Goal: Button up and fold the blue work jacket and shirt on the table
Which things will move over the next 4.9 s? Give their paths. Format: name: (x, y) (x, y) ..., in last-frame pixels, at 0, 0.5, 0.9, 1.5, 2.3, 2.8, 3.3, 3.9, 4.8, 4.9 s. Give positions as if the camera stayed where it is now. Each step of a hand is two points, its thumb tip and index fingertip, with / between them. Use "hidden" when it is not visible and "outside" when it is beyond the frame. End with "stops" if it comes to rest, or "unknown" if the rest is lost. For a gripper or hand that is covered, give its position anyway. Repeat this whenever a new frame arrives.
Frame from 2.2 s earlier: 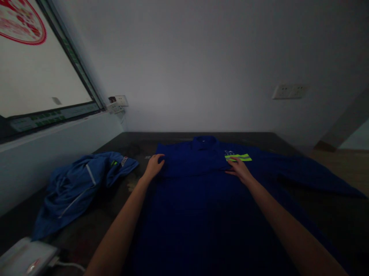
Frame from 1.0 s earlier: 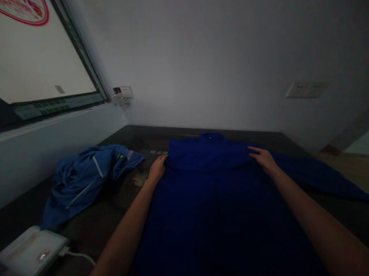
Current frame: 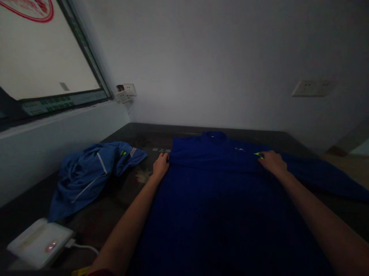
dark blue work shirt with neon stripe: (219, 201) (215, 180) (213, 175) (214, 174) (206, 185) (212, 196) (216, 201) (216, 190) (220, 187) (219, 187)
left hand: (167, 163)/(169, 160) (163, 163)/(165, 160) (163, 163)/(165, 160) (164, 163)/(166, 160) (166, 163)/(169, 161) (164, 162)/(166, 161) (164, 154)/(166, 153) (174, 146)/(172, 146) (184, 145)/(182, 140) (184, 145)/(181, 140)

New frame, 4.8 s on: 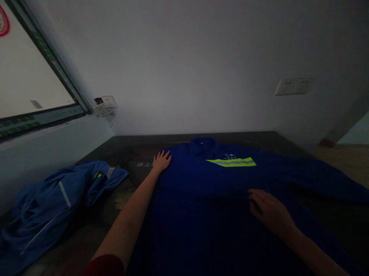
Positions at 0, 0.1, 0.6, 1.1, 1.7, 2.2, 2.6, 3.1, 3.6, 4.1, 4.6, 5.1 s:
dark blue work shirt with neon stripe: (212, 203) (211, 203) (209, 207) (215, 217) (227, 207) (229, 194) (241, 194) (245, 225) (239, 245) (230, 246) (232, 227) (233, 212)
left hand: (171, 156)/(169, 151) (171, 156)/(168, 151) (187, 165)/(186, 157) (197, 170)/(199, 164) (230, 195)/(233, 183) (301, 188)/(316, 181) (301, 186)/(306, 179) (203, 159)/(209, 164) (201, 181)/(196, 174) (174, 189)/(172, 183) (173, 182)/(170, 179) (231, 160)/(230, 157)
right hand: (252, 201)/(248, 200) (250, 202)/(248, 201) (238, 189)/(233, 181) (240, 202)/(235, 185) outside outside outside (261, 230)/(247, 221) (285, 219)/(276, 199) (291, 190)/(285, 184) (281, 182)/(280, 178) (284, 185)/(282, 180)

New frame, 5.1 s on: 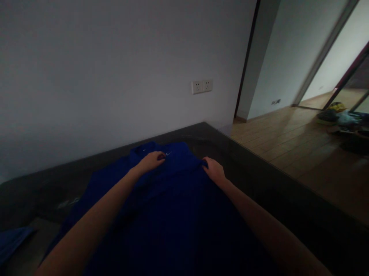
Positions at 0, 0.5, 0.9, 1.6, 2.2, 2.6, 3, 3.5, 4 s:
dark blue work shirt with neon stripe: (161, 209) (174, 196) (184, 191) (180, 191) (152, 230) (136, 270) (139, 270) (138, 251) (138, 251)
left hand: (163, 160)/(164, 157) (186, 145)/(183, 145) (187, 143)/(185, 142) (192, 148)/(191, 142) (120, 228)/(121, 206) (107, 235)/(121, 215) (102, 250)/(118, 233) (119, 215)/(125, 200) (113, 220)/(118, 203)
right hand: (203, 165)/(203, 161) (205, 163)/(205, 162) (209, 163)/(207, 163) (209, 163)/(206, 162) (212, 162)/(209, 152) (186, 166)/(182, 161) (187, 171)/(188, 163) (180, 164)/(182, 157) (184, 165)/(185, 157)

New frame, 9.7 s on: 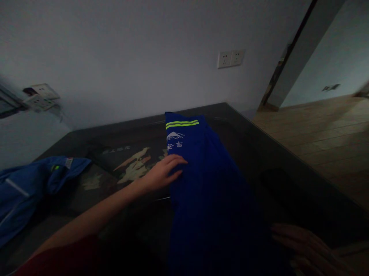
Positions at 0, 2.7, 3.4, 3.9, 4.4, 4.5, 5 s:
dark blue work shirt with neon stripe: (208, 188) (168, 204) (177, 177) (184, 179) (185, 177) stops
left hand: (180, 172)/(188, 163) (135, 216)/(162, 212) (148, 171)/(148, 160) (153, 144)/(150, 141) (153, 138)/(153, 140) (155, 139)/(153, 139) (160, 142)/(153, 136)
right hand: (284, 256)/(271, 237) (155, 122)/(158, 125) (168, 135)/(170, 135) (188, 130)/(190, 130) (193, 138)/(195, 140) (196, 135)/(198, 136) (200, 139)/(201, 136)

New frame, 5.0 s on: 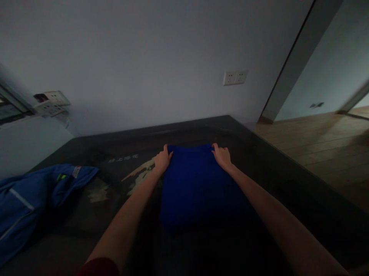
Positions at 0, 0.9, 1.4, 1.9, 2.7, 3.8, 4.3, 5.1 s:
left hand: (173, 151)/(166, 145) (184, 220)/(193, 203) (191, 199)/(196, 185) (183, 166)/(184, 157) (177, 156)/(174, 148) (195, 222)/(200, 196) (201, 227)/(208, 203) (204, 235)/(216, 211)

